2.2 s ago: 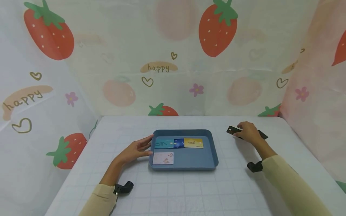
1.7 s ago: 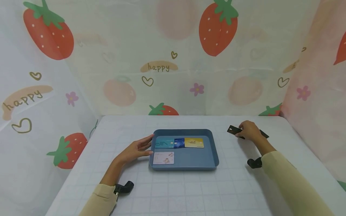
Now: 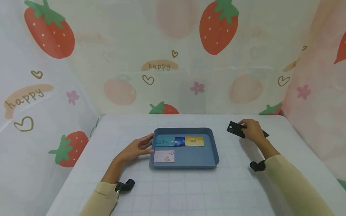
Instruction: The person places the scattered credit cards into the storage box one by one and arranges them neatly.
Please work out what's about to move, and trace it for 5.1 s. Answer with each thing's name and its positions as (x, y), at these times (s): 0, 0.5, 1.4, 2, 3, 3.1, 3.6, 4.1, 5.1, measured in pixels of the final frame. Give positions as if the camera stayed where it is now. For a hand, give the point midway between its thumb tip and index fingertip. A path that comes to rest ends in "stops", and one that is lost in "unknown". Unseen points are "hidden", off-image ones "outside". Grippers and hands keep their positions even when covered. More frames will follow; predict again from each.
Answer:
black credit card: (237, 129) (236, 128) (233, 127) (228, 128) (219, 134) (218, 135) (212, 138) (204, 142) (192, 147)
right hand: (233, 125) (233, 124) (230, 123) (226, 123) (218, 128) (217, 129) (210, 132) (202, 135) (191, 140)

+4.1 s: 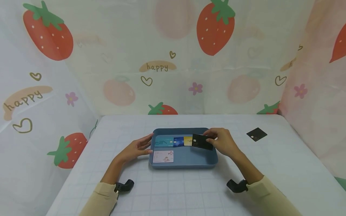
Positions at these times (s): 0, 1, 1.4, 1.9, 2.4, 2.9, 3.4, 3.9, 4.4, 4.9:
black credit card: (203, 142) (191, 147) (189, 151) (186, 153) (185, 155) stops
right hand: (201, 135) (189, 140) (187, 142) (185, 145) (183, 145) (182, 146) (182, 147) (183, 146) (187, 137) (201, 128)

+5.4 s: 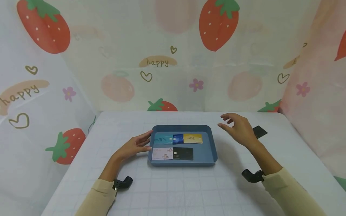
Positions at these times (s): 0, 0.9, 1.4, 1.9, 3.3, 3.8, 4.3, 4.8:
black credit card: (259, 131) (259, 131) (257, 132) (257, 132) (260, 135) (262, 136) (260, 134) (251, 136)
right hand: (215, 120) (240, 119) (247, 125) (250, 129) (256, 128) (260, 127) (256, 125) (247, 126)

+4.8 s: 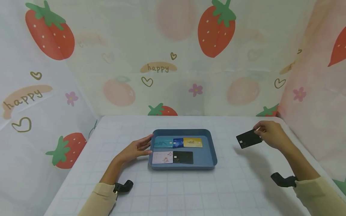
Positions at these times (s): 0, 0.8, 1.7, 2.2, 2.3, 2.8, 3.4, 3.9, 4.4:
black credit card: (249, 139) (228, 145) (212, 148) (204, 151) (201, 152) (196, 156) stops
right hand: (246, 129) (230, 136) (214, 139) (205, 142) (203, 143) (198, 147) (198, 147) stops

